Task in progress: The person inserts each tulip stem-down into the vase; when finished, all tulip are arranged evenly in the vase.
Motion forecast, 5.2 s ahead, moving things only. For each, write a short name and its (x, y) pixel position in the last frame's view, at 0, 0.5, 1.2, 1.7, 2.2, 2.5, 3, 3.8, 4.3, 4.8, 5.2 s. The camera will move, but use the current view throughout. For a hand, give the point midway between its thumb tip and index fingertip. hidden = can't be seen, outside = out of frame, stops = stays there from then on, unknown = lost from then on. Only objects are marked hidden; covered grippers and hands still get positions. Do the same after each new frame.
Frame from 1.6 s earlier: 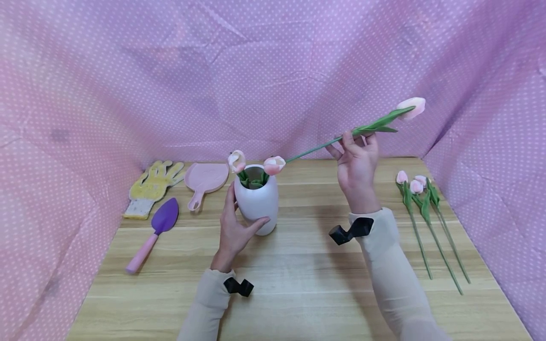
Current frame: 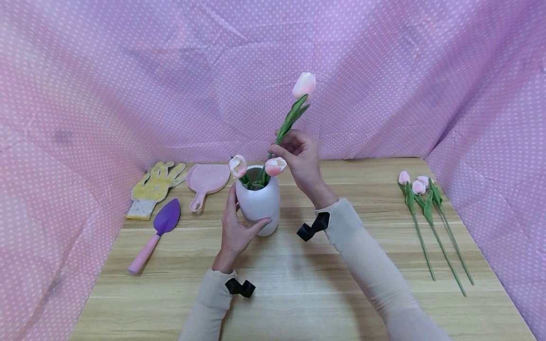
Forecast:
pink tulip with green stem: (286, 127) (273, 135) (256, 163) (263, 157) stops
right hand: (270, 143) (259, 154) (254, 166) (265, 160) (298, 153) (318, 153) (355, 158) (423, 178) (427, 192) (419, 203) (417, 207)

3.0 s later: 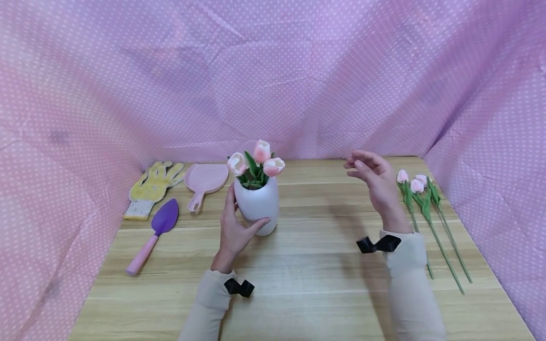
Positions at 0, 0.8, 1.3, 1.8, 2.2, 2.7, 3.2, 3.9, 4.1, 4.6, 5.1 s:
pink tulip with green stem: (411, 211) (411, 211) (411, 211) (411, 211) (411, 211) (411, 211) (410, 209) (408, 211) (408, 210) (406, 205) (412, 198)
right hand: (354, 157) (421, 177) (425, 191) (417, 202) (415, 206) (412, 210) (413, 212) (410, 215) (409, 215) (404, 207) unknown

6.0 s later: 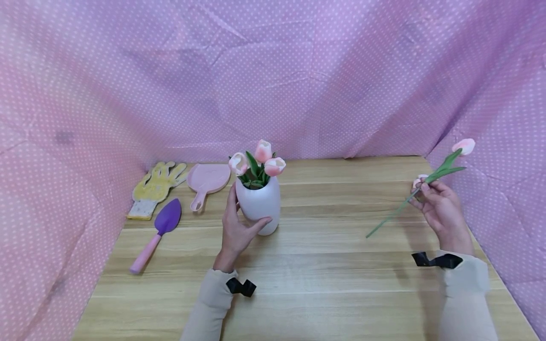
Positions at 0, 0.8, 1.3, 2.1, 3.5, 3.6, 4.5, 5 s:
pink tulip with green stem: (427, 182) (431, 160) (430, 154) (406, 144) (348, 129) (347, 128) (319, 127) (305, 132)
right hand: (423, 183) (428, 160) (427, 152) (400, 140) (341, 126) (340, 125) (307, 129) (286, 142)

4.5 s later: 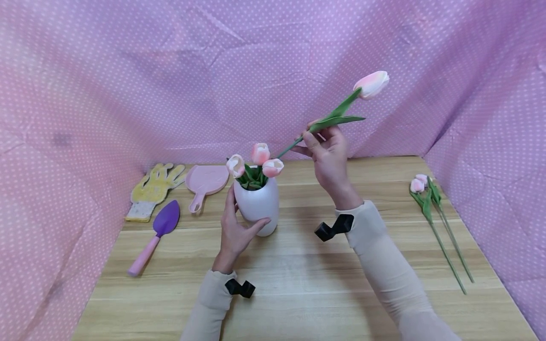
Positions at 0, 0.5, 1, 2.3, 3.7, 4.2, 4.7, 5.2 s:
pink tulip with green stem: (316, 127) (302, 132) (282, 135) (269, 150) stops
right hand: (304, 129) (284, 142) (267, 150) (277, 162) (428, 186) (437, 206) (432, 216) (434, 223)

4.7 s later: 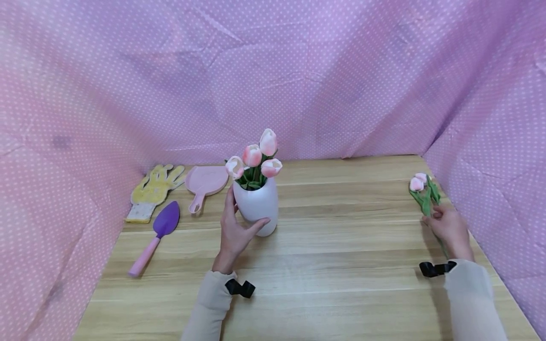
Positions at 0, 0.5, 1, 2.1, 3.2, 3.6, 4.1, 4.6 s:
pink tulip with green stem: (429, 217) (430, 218) (429, 218) (413, 210) (401, 200) (397, 193) (398, 183) (408, 172)
right hand: (432, 214) (434, 222) (434, 222) (410, 215) (403, 203) (397, 195) (397, 185) (405, 172)

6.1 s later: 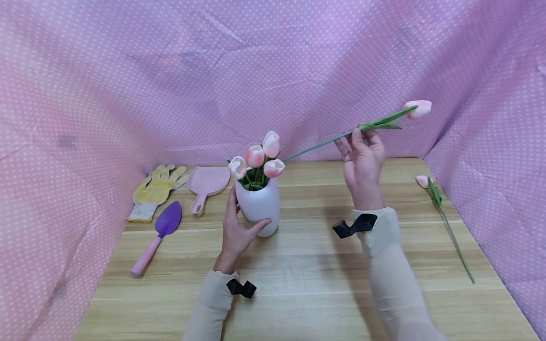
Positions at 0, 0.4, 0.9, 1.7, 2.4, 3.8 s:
pink tulip with green stem: (362, 129) (347, 125) (339, 122) (308, 125) (288, 136) (277, 142)
right hand: (357, 124) (342, 123) (333, 120) (293, 133) (273, 154) (268, 160)

